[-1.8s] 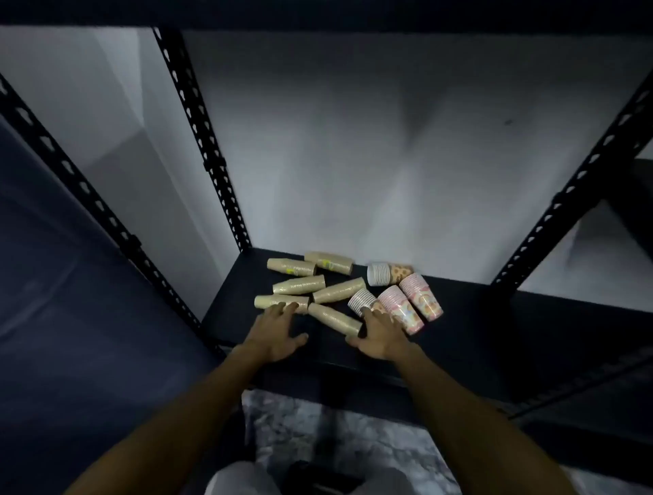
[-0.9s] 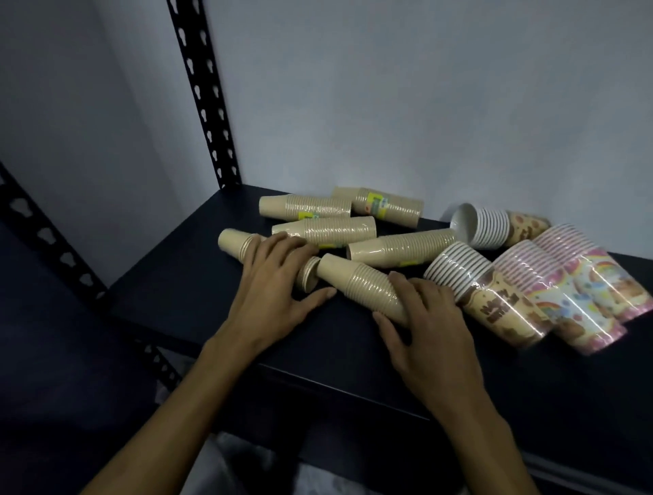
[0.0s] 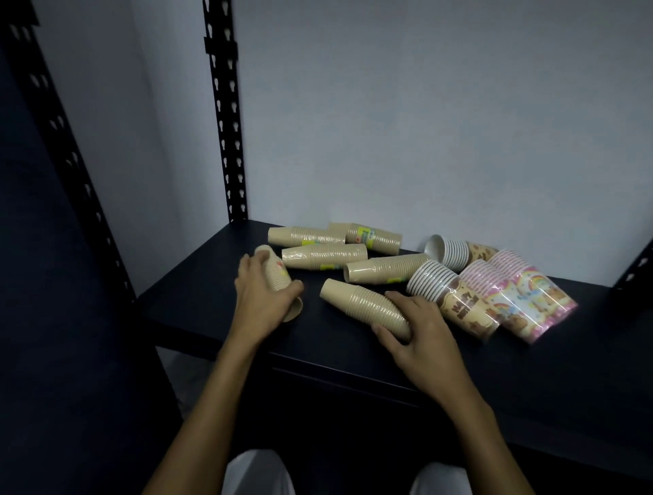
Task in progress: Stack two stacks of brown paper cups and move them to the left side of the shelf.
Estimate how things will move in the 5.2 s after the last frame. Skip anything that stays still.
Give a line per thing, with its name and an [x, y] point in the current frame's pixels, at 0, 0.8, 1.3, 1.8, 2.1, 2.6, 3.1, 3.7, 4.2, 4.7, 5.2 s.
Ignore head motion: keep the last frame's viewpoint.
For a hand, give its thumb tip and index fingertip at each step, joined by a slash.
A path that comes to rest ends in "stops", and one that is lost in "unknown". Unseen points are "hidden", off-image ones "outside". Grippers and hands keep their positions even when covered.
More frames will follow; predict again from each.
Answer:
stack of plain brown paper cups: [279, 281] [308, 310] [337, 276] [336, 275] [334, 274] [334, 273] [334, 272] [317, 275] [201, 252] [189, 239] [188, 241]
stack of plain brown paper cups: [366, 308] [341, 303] [371, 277] [373, 278] [370, 277] [369, 276] [370, 276] [353, 279] [234, 248] [222, 234] [221, 235]
left hand: [300, 283]/[268, 250] [331, 322]/[295, 276] [347, 318]/[333, 254] [346, 308]/[332, 276] [332, 306]/[323, 273] [338, 305]/[325, 273] [340, 305]/[325, 274] [324, 316]/[310, 281] [219, 289]/[198, 264] [204, 274]/[181, 263] [206, 277]/[178, 266]
right hand: [374, 328]/[385, 293] [339, 314]/[346, 310] [365, 309]/[370, 277] [353, 316]/[380, 282] [359, 315]/[374, 284] [360, 311]/[371, 282] [360, 309]/[374, 275] [342, 314]/[350, 281] [234, 282]/[243, 260] [224, 265]/[231, 245] [219, 275]/[241, 249]

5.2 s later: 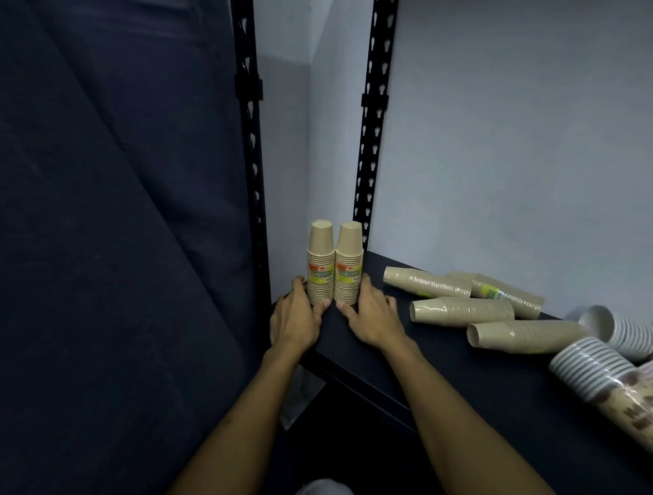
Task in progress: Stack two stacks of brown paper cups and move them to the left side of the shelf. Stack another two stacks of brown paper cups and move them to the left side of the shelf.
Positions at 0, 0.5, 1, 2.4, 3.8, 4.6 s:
stack of plain brown paper cups: [527, 337] [527, 337] [527, 337] [507, 331] [499, 331] [500, 332]
left hand: [328, 299]/[307, 284] [337, 339]/[307, 311] [444, 345]/[413, 304] [472, 313]/[466, 278] [466, 369]/[452, 324] [453, 352]/[446, 318]
right hand: [339, 299]/[361, 278] [365, 347]/[378, 326] [487, 378]/[501, 352] [514, 309]/[506, 291] [477, 371]/[494, 337] [477, 374]/[494, 338]

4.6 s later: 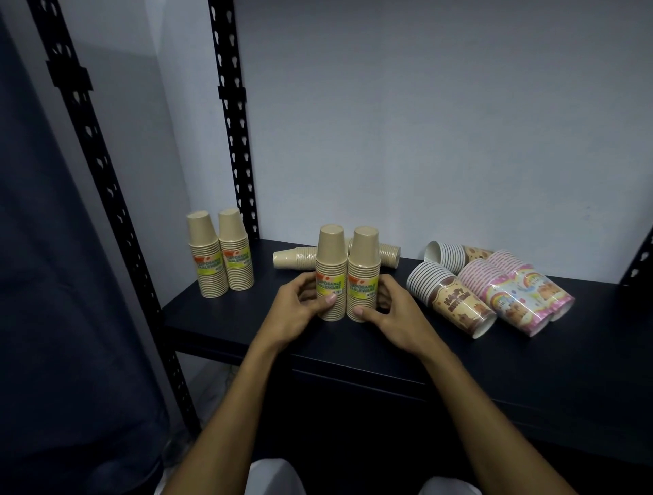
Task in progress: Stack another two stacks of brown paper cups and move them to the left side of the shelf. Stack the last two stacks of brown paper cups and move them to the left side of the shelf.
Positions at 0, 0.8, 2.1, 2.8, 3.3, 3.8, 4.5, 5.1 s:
stack of plain brown paper cups: [331, 272] [230, 279] [209, 270] stops
stack of plain brown paper cups: [363, 274] [262, 272] [241, 263] stops
stack of plain brown paper cups: [307, 258] [307, 258] [307, 258] [307, 258] [307, 258] [317, 259] [327, 283] [332, 288]
stack of plain brown paper cups: [380, 253] [380, 253] [380, 253] [380, 253] [380, 253] [366, 244] [346, 257] [358, 280]
left hand: [334, 300]/[326, 276] [242, 306]/[219, 277] [215, 300]/[199, 281] [259, 330]/[245, 323] [331, 264]/[290, 240] [325, 242]/[292, 238] [333, 263]/[305, 261] [337, 279]/[320, 269]
right hand: [354, 312]/[362, 281] [258, 308]/[266, 277] [240, 297]/[250, 282] [309, 305]/[319, 291] [353, 288]/[372, 254] [369, 269]/[381, 240] [357, 273]/[367, 257] [358, 283]/[367, 287]

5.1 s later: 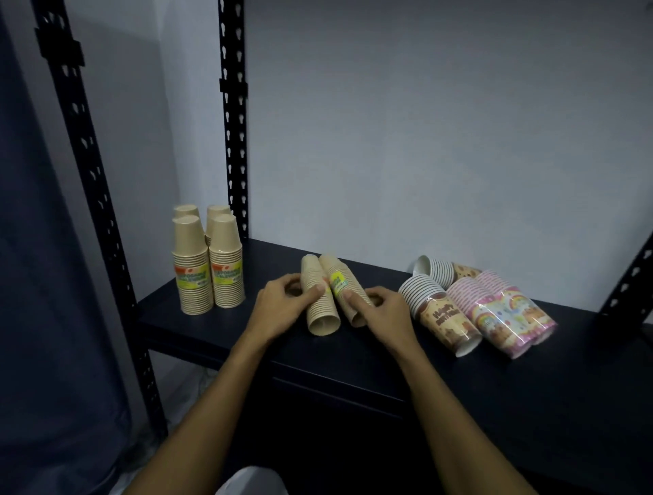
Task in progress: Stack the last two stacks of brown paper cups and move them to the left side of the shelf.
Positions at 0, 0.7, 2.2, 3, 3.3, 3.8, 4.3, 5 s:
stack of plain brown paper cups: [318, 295] [321, 274] [321, 274] [321, 273] [318, 274] [236, 287] [196, 282] [197, 281]
stack of plain brown paper cups: [346, 289] [355, 279] [353, 277] [353, 278] [350, 279] [272, 285] [236, 276] [236, 274]
left hand: [325, 287]/[308, 275] [333, 300]/[312, 273] [326, 303]/[315, 280] [328, 302]/[316, 279] [327, 306]/[313, 280] [250, 321]/[232, 295] [216, 323]/[196, 306] [215, 322]/[191, 312]
right hand: [346, 292]/[354, 297] [336, 303]/[353, 281] [342, 309]/[351, 284] [339, 309]/[353, 284] [336, 311]/[351, 287] [263, 323]/[274, 295] [222, 313]/[237, 289] [226, 309]/[242, 299]

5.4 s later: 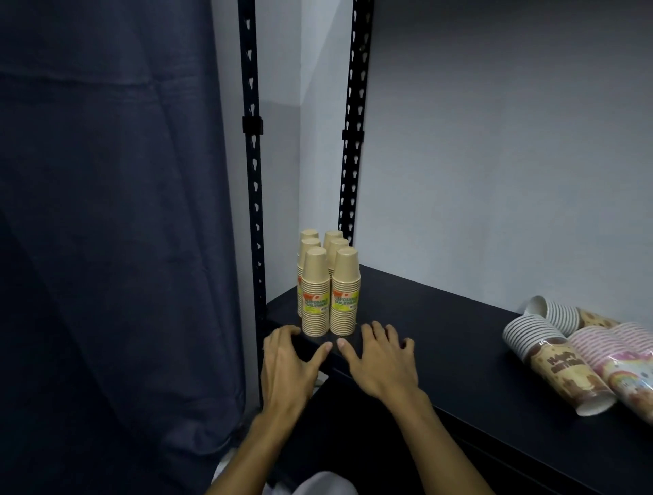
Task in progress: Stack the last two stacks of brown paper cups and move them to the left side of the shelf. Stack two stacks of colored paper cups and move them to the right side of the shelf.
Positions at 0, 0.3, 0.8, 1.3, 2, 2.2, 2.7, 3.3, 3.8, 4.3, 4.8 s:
stack of brown birthday-print cups: [558, 363] [558, 363] [558, 363] [558, 363] [565, 369] [576, 374] [615, 381] outside outside outside outside
stack of pink rainbow-print cups: [616, 367] [616, 367] [616, 367] [616, 367] [632, 378] [633, 378] outside outside outside outside outside
left hand: [330, 346]/[302, 334] [389, 366]/[380, 359] [551, 408]/[531, 377] [550, 411]/[527, 372] [552, 397]/[587, 328] [562, 400]/[594, 353] [618, 417]/[624, 359] outside outside outside outside
right hand: [343, 335]/[364, 322] [418, 370]/[427, 348] [642, 479]/[650, 454] [634, 461]/outside [650, 416]/outside [652, 416]/outside outside outside outside outside outside

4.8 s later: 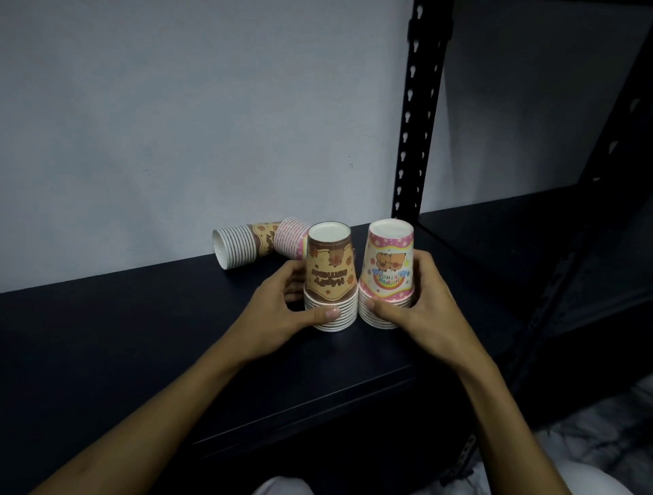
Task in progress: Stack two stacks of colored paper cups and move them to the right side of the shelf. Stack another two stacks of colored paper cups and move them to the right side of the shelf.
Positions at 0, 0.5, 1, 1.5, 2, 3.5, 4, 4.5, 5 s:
stack of brown birthday-print cups: [331, 276] [397, 275] [419, 258] [416, 251] stops
stack of pink rainbow-print cups: [387, 272] [458, 275] [479, 262] [472, 253] stops
stack of brown birthday-print cups: [249, 243] [249, 243] [249, 243] [249, 243] [249, 243] [249, 243] [249, 243] [251, 238] [241, 231]
left hand: [339, 314]/[319, 266] [408, 315]/[383, 266] [430, 292]/[404, 252] [423, 282]/[398, 245] [426, 279]/[402, 246] [271, 329]/[272, 290] [240, 298]/[234, 281] [261, 248]/[239, 216] [245, 240]/[224, 217]
right hand: [370, 307]/[390, 257] [427, 307]/[460, 256] [456, 287]/[496, 244] [449, 276]/[487, 239] [448, 278]/[493, 243] [328, 331]/[338, 313] [257, 311]/[269, 295] [257, 306]/[267, 286] [306, 265]/[325, 224]

